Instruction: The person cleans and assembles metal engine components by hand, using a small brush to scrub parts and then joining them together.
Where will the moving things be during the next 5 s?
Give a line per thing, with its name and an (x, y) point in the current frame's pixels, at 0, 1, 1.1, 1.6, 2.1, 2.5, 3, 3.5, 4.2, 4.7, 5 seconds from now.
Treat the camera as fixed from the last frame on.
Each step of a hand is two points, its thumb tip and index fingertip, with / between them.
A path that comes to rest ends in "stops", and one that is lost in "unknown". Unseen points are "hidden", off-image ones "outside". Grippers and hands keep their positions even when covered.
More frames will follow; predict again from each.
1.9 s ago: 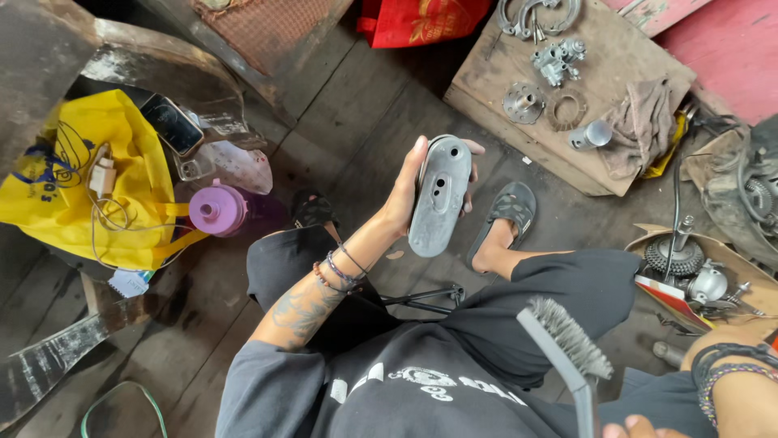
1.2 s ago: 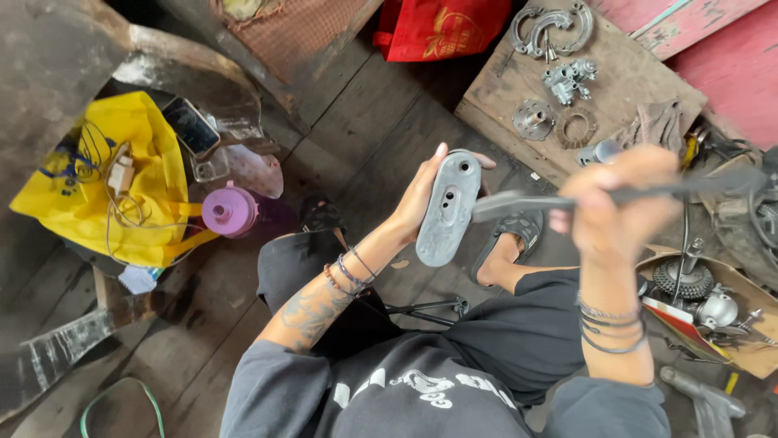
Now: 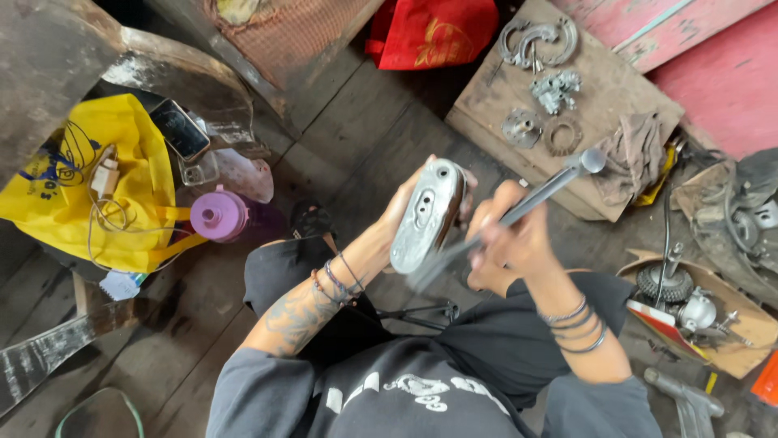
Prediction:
oval gray metal engine part: (428, 217) (434, 212) (430, 206) (406, 216) (420, 220) (426, 208) (394, 211) (407, 209) (437, 218) (426, 219) (423, 214)
gray long-handled brush: (498, 224) (508, 197) (520, 186) (471, 215) (492, 200) (503, 188) (482, 190) (454, 223) (494, 220) (500, 211) (522, 208)
left hand: (434, 157)/(478, 185) (428, 153)/(465, 178) (421, 148)/(463, 173) (392, 159)/(434, 185) (412, 165)/(447, 189) (411, 153)/(454, 182) (377, 156)/(431, 174) (397, 159)/(430, 178) (441, 158)/(479, 188) (424, 159)/(460, 193) (419, 151)/(461, 193)
right hand: (479, 229)/(491, 227) (486, 198)/(499, 199) (513, 179)/(521, 182) (465, 210)/(469, 211) (485, 194)/(487, 197) (488, 184)/(492, 192) (474, 181)/(478, 190) (437, 223)/(445, 228) (474, 224)/(480, 226) (485, 210)/(489, 215) (503, 210)/(507, 211)

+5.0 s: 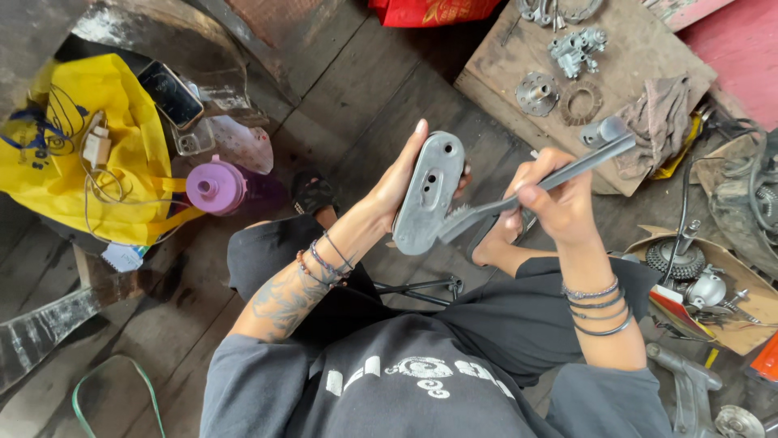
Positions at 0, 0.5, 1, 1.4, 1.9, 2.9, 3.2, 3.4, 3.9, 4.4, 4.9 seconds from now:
oval gray metal engine part: (429, 192) (432, 192) (438, 165) (434, 165) (431, 174) (430, 180) (433, 182) (441, 179) (438, 180) (429, 180) (428, 168)
gray long-handled brush: (537, 187) (617, 145) (555, 139) (517, 161) (529, 158) (530, 180) (522, 186) (478, 207) (480, 205) (517, 178) (485, 196)
left hand: (426, 123)/(471, 169) (426, 120)/(463, 176) (440, 121)/(466, 118) (438, 111)/(466, 109) (444, 130)/(452, 140) (442, 137)/(446, 148) (444, 137)/(449, 152) (449, 140)/(450, 155) (445, 140)/(452, 146) (440, 138)/(447, 141) (433, 124)/(443, 137)
right hand: (517, 189)/(521, 190) (640, 138)/(623, 149) (550, 166)/(549, 158) (526, 168)/(511, 165) (484, 166)/(520, 174) (465, 201)/(517, 181) (459, 205)/(506, 191) (425, 236)/(465, 208) (429, 228)/(471, 204) (460, 195)/(506, 183) (440, 217)/(481, 198)

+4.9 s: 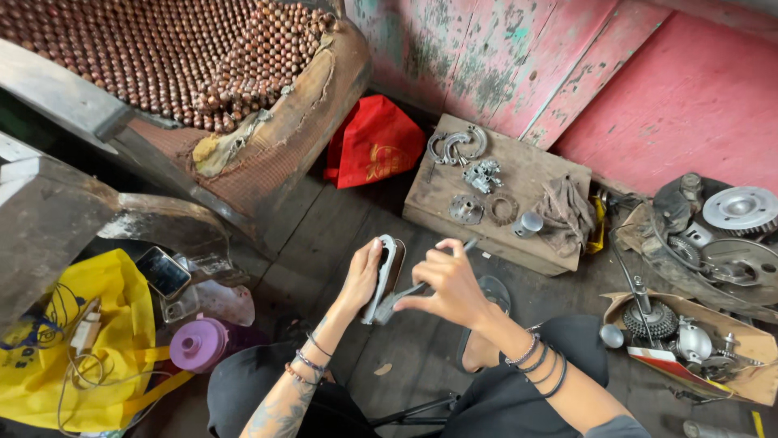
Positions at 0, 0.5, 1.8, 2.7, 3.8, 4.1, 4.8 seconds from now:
oval gray metal engine part: (384, 280) (387, 262) (388, 276) (387, 275) (401, 254) (398, 274) (395, 279)
gray long-handled brush: (423, 285) (441, 251) (432, 271) (414, 311) (458, 231) (457, 239) (466, 238)
left hand: (379, 244)/(391, 253) (367, 226)/(388, 232) (383, 239)/(392, 255) (382, 246)/(390, 259) (392, 261)/(393, 244) (412, 259)/(400, 250) (418, 261)/(416, 236)
right hand: (391, 310)/(421, 287) (402, 270)/(435, 256) (411, 267)/(431, 275) (387, 322)/(412, 318) (426, 251)/(441, 229) (442, 232)/(439, 244) (421, 264)/(452, 247)

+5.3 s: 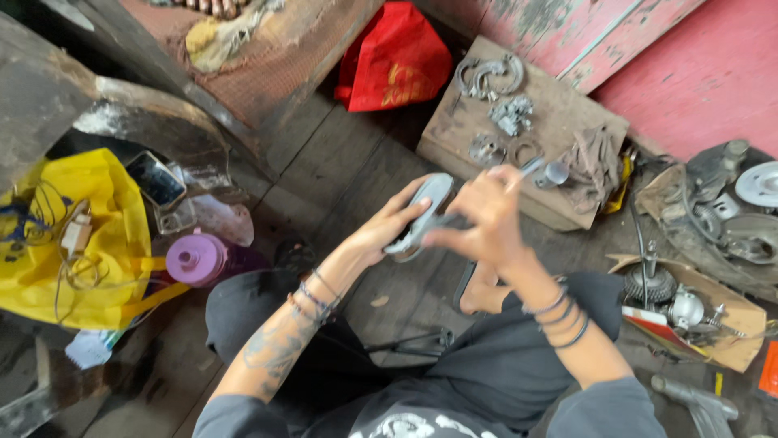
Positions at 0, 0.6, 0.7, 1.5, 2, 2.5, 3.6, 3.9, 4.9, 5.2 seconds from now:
oval gray metal engine part: (419, 217) (425, 205) (425, 204) (427, 224) (433, 222) (430, 221) (431, 229) (428, 229) (438, 233) (438, 229)
gray long-handled brush: (477, 207) (485, 198) (475, 207) (509, 179) (527, 166) (509, 187) (510, 182) (507, 188) (495, 179) (506, 175)
left hand: (435, 198)/(437, 173) (436, 184)/(433, 161) (435, 182)/(433, 159) (457, 202)/(458, 179) (471, 206)/(469, 179) (466, 204)/(466, 177) (448, 230)/(459, 190) (447, 231)/(454, 201) (456, 233)/(452, 214) (460, 225)/(456, 210)
right hand: (417, 243)/(453, 215) (425, 226)/(467, 203) (414, 242)/(454, 213) (451, 210)/(488, 187) (468, 188)/(502, 175) (451, 220)/(486, 201) (483, 184)/(496, 190) (480, 196)/(496, 197) (466, 182)/(484, 188) (481, 168)/(490, 187)

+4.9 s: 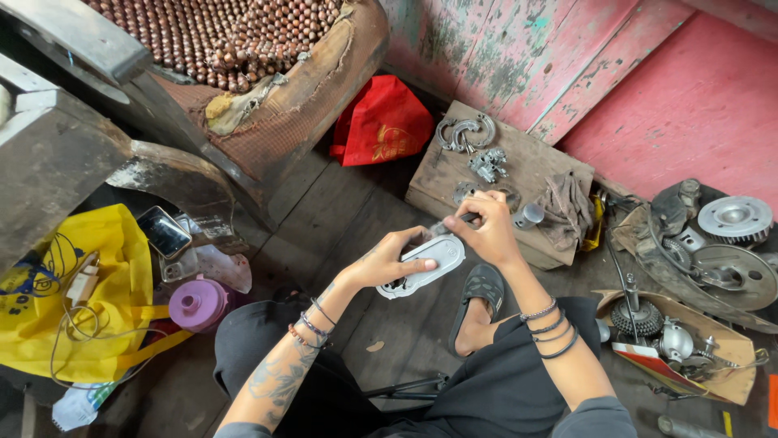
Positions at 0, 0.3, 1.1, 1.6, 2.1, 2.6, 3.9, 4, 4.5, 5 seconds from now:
oval gray metal engine part: (422, 266) (420, 261) (407, 239) (400, 251) (396, 250) (394, 245) (387, 236) stops
gray long-handled brush: (468, 217) (477, 213) (465, 223) (451, 237) (439, 248) (444, 245) (434, 261) stops
left hand: (437, 265)/(434, 249) (438, 256)/(435, 244) (406, 212)/(421, 187) (400, 214)/(414, 207) (393, 210)/(411, 206) (388, 205)/(407, 200) (387, 185)/(382, 189) (388, 190)/(384, 194) (390, 191)/(389, 193) (374, 191)/(385, 193)
right hand: (442, 220)/(460, 226) (455, 208)/(464, 224) (430, 221)/(451, 220) (426, 229)/(436, 242) (410, 246)/(424, 252) (414, 241)/(431, 251) (398, 264)/(422, 273) (398, 264)/(421, 274) (399, 264)/(421, 273) (400, 272)/(425, 277)

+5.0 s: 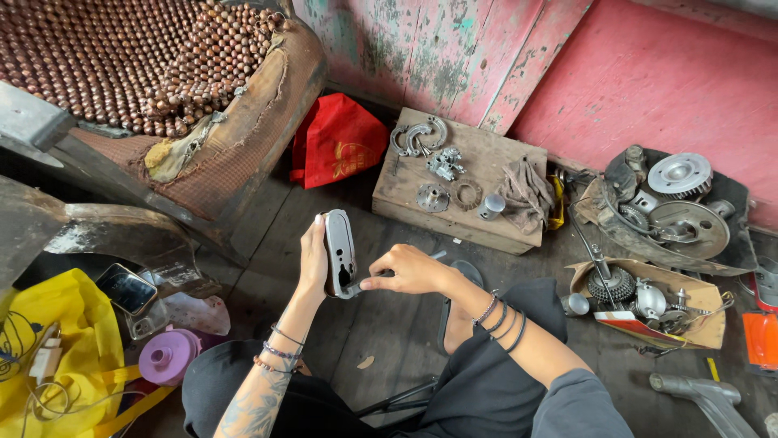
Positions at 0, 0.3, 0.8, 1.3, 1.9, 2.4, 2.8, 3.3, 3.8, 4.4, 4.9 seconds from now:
oval gray metal engine part: (339, 253) (341, 255) (339, 254) (347, 263) (351, 287) (351, 287) (353, 285) (353, 277) (343, 258) (348, 269) (349, 262)
gray long-handled brush: (391, 275) (394, 274) (402, 257) (393, 271) (411, 238) (403, 238) (407, 234) (395, 242) (386, 261) (394, 244) (377, 265)
left hand: (321, 212)/(336, 212) (324, 210)/(335, 213) (321, 216)/(335, 215) (340, 217)/(349, 220) (383, 240)/(370, 250) (381, 240)/(367, 249) (369, 232)/(375, 248) (365, 226)/(375, 234) (352, 209)/(348, 220) (353, 217)/(349, 221) (334, 223)/(348, 222)
right hand: (361, 286)/(388, 287) (360, 288)/(390, 286) (365, 270)/(394, 272) (359, 290)/(385, 285) (379, 260)/(402, 243) (371, 272)/(394, 245) (375, 260)/(399, 238) (363, 273)/(390, 249) (361, 270)/(377, 265) (373, 242)/(390, 251) (364, 254)/(373, 277)

